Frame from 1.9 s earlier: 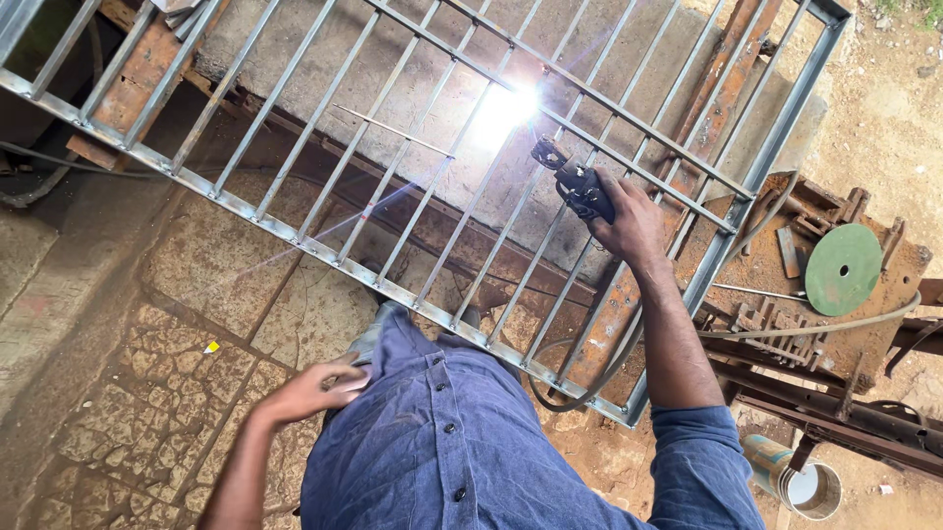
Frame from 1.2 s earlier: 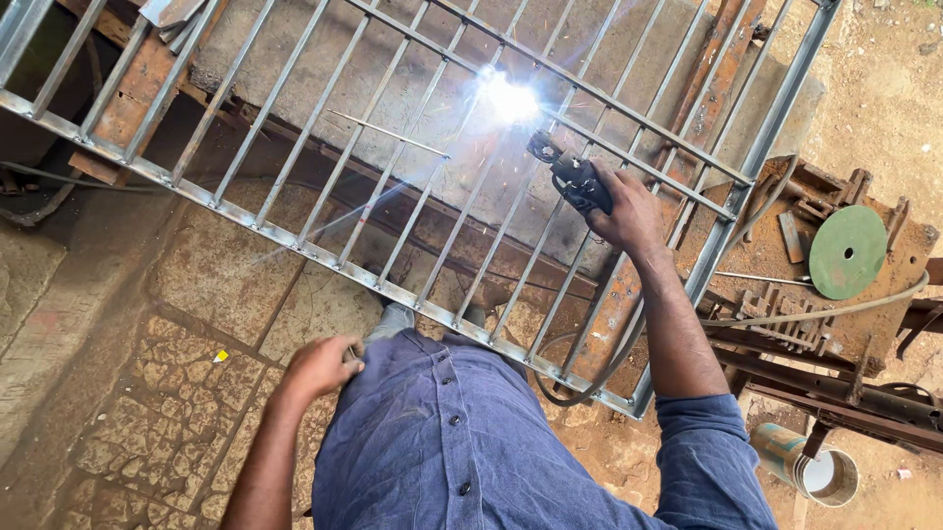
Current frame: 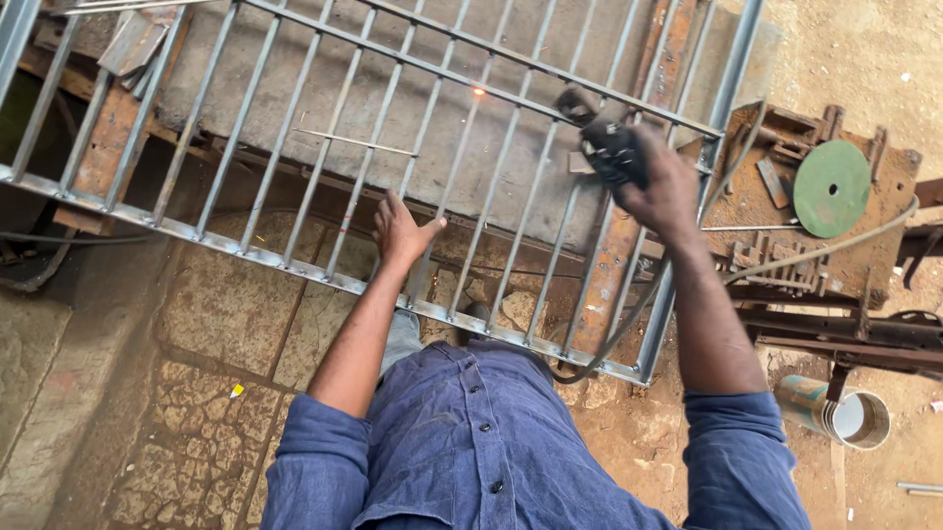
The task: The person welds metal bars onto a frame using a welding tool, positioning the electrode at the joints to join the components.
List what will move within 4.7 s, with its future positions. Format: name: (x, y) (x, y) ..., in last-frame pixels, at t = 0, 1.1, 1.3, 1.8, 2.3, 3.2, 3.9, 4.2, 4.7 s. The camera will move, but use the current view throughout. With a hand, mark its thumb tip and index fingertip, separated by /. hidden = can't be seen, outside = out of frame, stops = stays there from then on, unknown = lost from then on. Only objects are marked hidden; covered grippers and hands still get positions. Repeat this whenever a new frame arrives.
black welding electrode holder: (606, 144) (628, 159) (626, 155) (622, 150) (622, 146) (611, 152) (604, 160) stops
right hand: (618, 182)/(630, 128) (649, 193)/(651, 145) (651, 190)/(653, 140) (645, 186)/(648, 134) (643, 181)/(645, 131) (637, 183)/(635, 131) (634, 187)/(624, 141) stops

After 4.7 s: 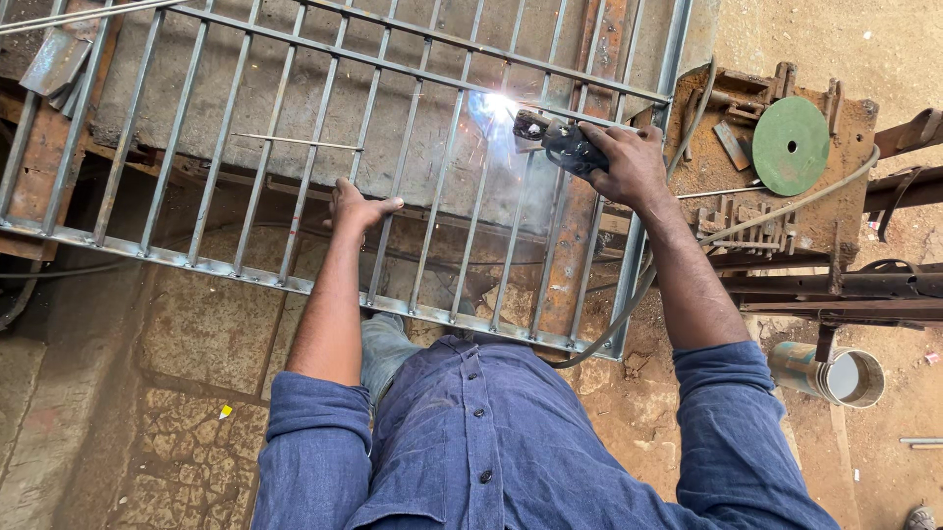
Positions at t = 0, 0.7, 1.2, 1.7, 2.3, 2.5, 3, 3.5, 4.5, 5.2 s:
black welding electrode holder: (564, 143) (563, 138) (658, 111) (646, 135) (646, 135) (646, 136) (646, 131) (644, 127) (643, 130) (634, 154)
right hand: (597, 172)/(584, 122) (590, 166)/(581, 118) (693, 139)/(686, 98) (678, 169)/(673, 119) (678, 174)/(675, 122) (676, 175)/(675, 123) (669, 169)/(673, 118) (666, 163)/(670, 115) (670, 167)/(670, 117) (657, 187)/(658, 140)

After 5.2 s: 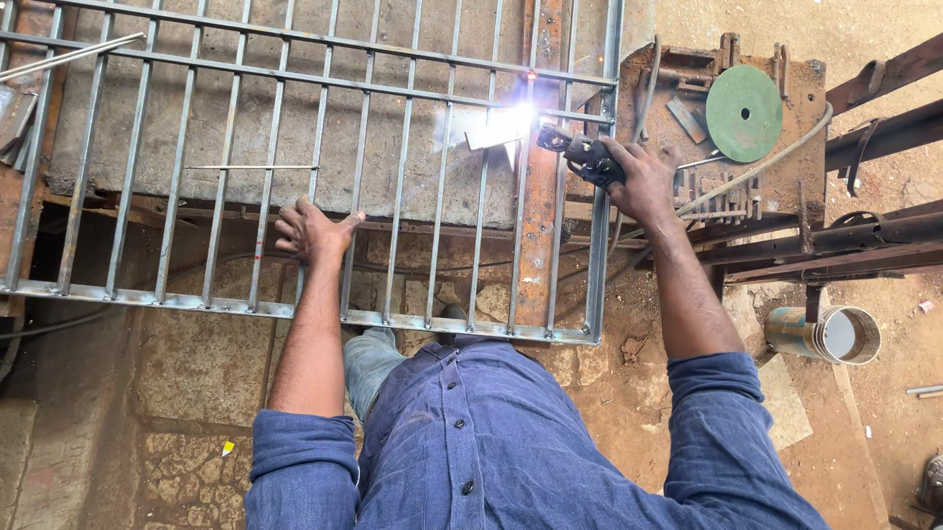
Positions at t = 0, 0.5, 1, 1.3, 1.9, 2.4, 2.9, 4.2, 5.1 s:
black welding electrode holder: (585, 155) (585, 160) (582, 160) (584, 163) (589, 170) (726, 266) (762, 280) (738, 178) (607, 24)
spare welding electrode rod: (252, 166) (252, 166) (252, 166) (252, 166) (252, 166) (265, 212) (268, 182) outside (670, 352)
left hand: (363, 221)/(304, 205) (362, 222)/(304, 208) (361, 225)/(305, 214) (361, 228)/(304, 214) (367, 231)/(307, 216) (292, 219)/(290, 195) (261, 172)/(257, 168) outside (526, 334)/(520, 339)
right hand: (612, 185)/(606, 139) (606, 189)/(607, 144) (609, 192)/(606, 145) (609, 194)/(605, 147) (617, 202)/(613, 155) (727, 272)/(736, 240) (793, 300)/(749, 259) (823, 176)/(732, 160) (619, 27)/(601, 19)

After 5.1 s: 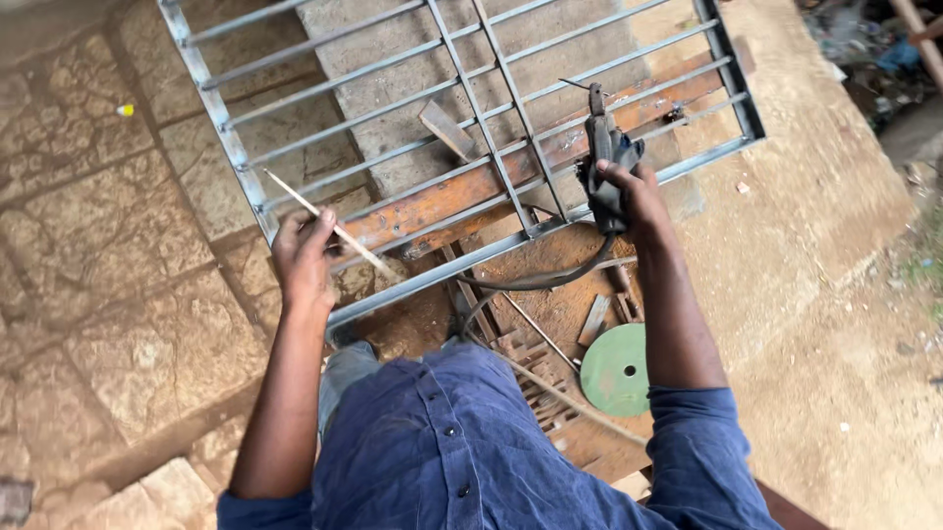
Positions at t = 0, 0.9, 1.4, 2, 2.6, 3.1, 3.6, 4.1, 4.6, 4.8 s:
black welding electrode holder: (606, 162) (587, 168) (593, 171) (588, 170) (587, 168) (589, 160) (558, 168) stops
spare welding electrode rod: (330, 224) (394, 217) (393, 217) (393, 216) (393, 192) (393, 190) stops
left hand: (326, 214)/(320, 214) (374, 222)/(364, 211) (377, 222)/(366, 209) (382, 224)/(369, 205) (385, 196)/(359, 188) (389, 198)/(369, 192) (388, 206)/(371, 203) stops
right hand: (605, 167)/(609, 160) (589, 181)/(592, 182) (592, 181)/(592, 180) (589, 181)/(591, 178) (589, 177)/(594, 174) (590, 175)/(605, 163) (558, 180)/(562, 175) stops

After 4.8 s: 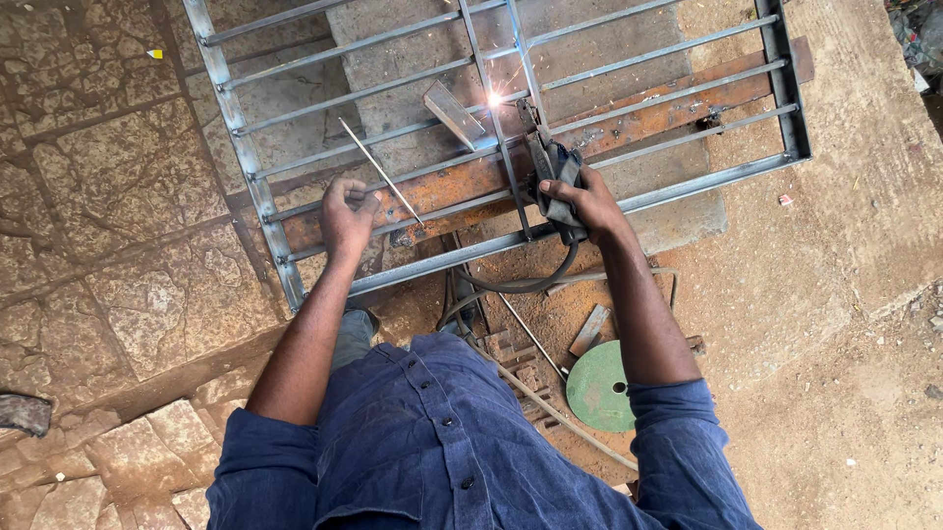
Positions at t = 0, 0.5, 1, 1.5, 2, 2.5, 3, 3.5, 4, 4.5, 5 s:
black welding electrode holder: (554, 174) (554, 173) (560, 172) (578, 258) (572, 259) (574, 257) (573, 250) (566, 234) (604, 224) (601, 231) (596, 228)
left hand: (377, 195)/(361, 190) (379, 197)/(363, 192) (381, 194)/(362, 186) (376, 194)/(362, 186) (377, 199)/(365, 192) (385, 218)/(383, 210) (392, 216)/(386, 206) (392, 207)/(386, 200) (389, 206)/(381, 200) (392, 210)/(388, 203) (394, 214)/(388, 205)
right hand: (548, 187)/(555, 180) (548, 186)/(555, 175) (552, 191)/(562, 184) (577, 278)/(584, 262) (567, 280)/(574, 263) (569, 276)/(571, 264) (570, 270)/(581, 254) (560, 256)/(574, 242) (597, 240)/(606, 228) stops

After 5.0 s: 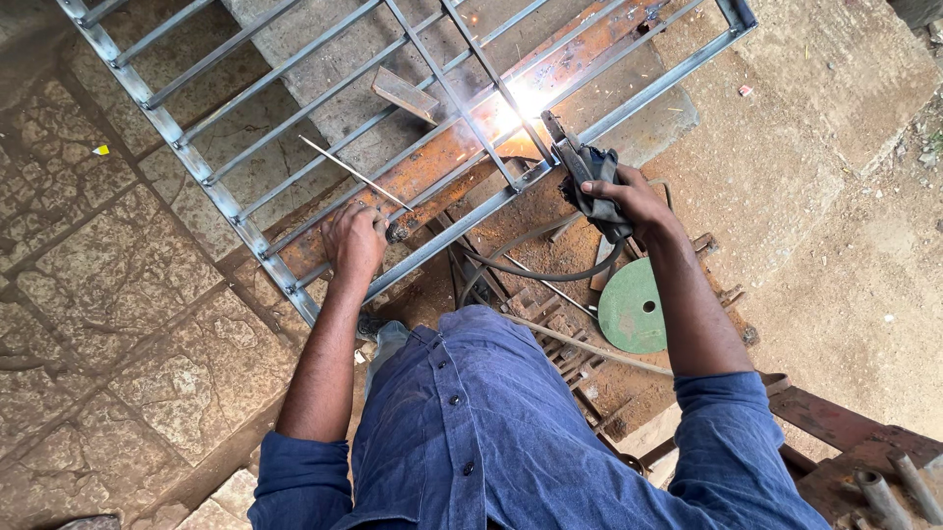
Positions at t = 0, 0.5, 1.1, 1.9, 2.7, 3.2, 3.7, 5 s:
black welding electrode holder: (586, 178) (589, 179) (585, 181) (595, 238) (588, 240) stops
right hand: (586, 189)/(590, 179) (590, 190)/(592, 183) (586, 194)/(591, 185) (578, 284)/(624, 227) (574, 286)/(618, 227) stops

